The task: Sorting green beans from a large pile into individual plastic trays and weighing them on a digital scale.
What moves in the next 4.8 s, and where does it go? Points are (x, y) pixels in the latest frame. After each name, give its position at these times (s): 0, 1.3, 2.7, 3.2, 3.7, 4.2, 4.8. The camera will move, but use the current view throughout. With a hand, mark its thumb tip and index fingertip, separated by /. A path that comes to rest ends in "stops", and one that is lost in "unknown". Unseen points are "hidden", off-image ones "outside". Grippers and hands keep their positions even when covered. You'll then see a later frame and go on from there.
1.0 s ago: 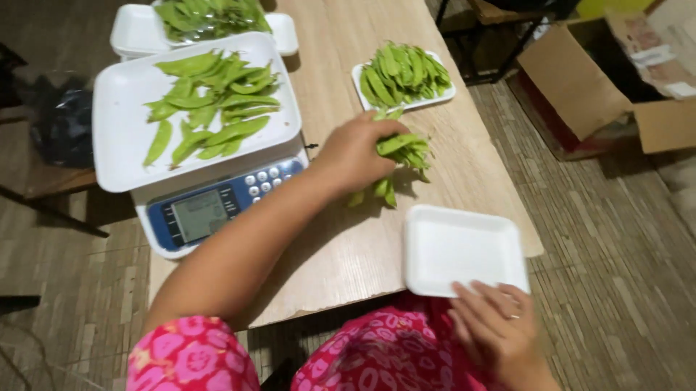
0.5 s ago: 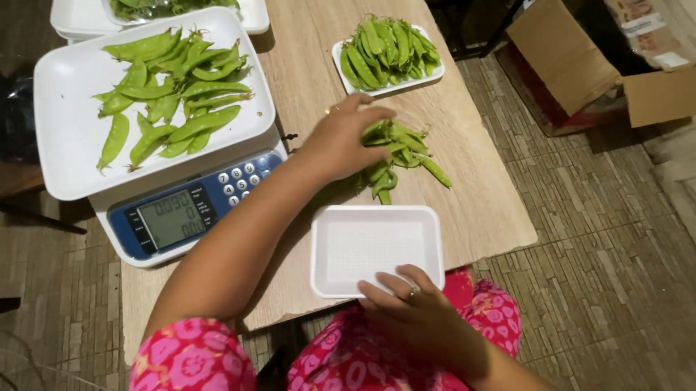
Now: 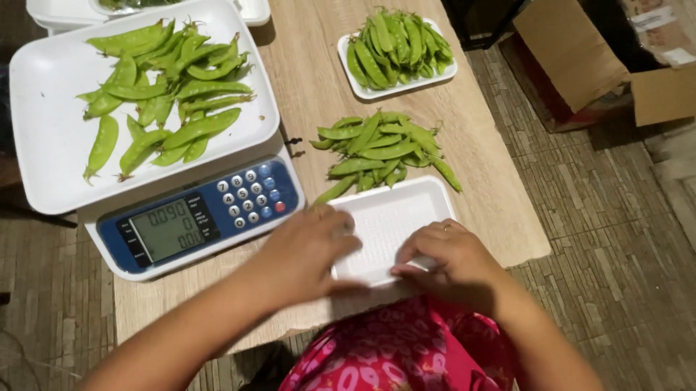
white foam tray: (389, 230) (363, 249) stops
small curled pea pod: hidden (455, 179) (372, 256) stops
long green pea pod: hidden hidden hidden hidden (333, 257) (356, 247) (352, 258)
slender green pea pod: hidden (413, 179) (397, 180) (423, 181) (432, 224) (386, 247) (391, 247)
left hand: (363, 289)/(356, 253) (368, 168)/(366, 170) (345, 195)/(332, 188) (341, 182)/(335, 180) (334, 255)/(332, 256) (363, 242)/(353, 237) (348, 248)/(346, 233)
right hand: (392, 276)/(400, 269) (470, 180)/(454, 164) (394, 198)/(404, 184) (436, 195)/(436, 187) (454, 246)/(444, 233) (397, 266)/(398, 246) (425, 231)/(420, 222)

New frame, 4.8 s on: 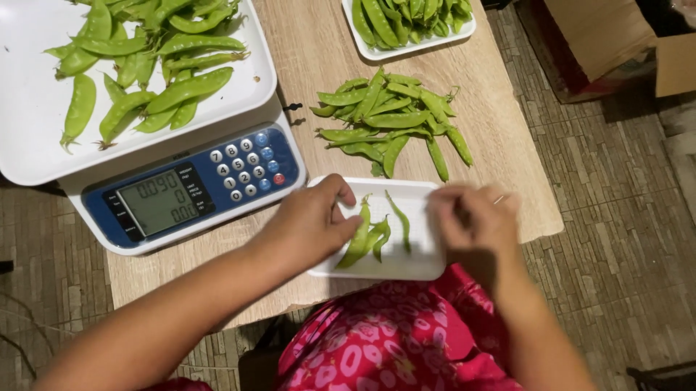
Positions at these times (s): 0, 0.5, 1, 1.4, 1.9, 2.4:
flat green pea pod: (393, 154) (385, 159) (359, 172) (361, 216) (352, 224) (344, 231)
green pea pod with stem: hidden hidden (419, 171) (406, 230) (418, 231) (418, 231)
left hand: (353, 224)/(350, 208) (360, 144)/(363, 144) (358, 164)/(352, 156) (358, 225)/(357, 218) (388, 268)/(387, 269) (345, 226)/(345, 216)
right hand: (434, 207)/(429, 198) (403, 162)/(391, 152) (421, 175)/(413, 166) (414, 245)/(406, 236) (438, 236)/(434, 231) (522, 182)/(542, 167)

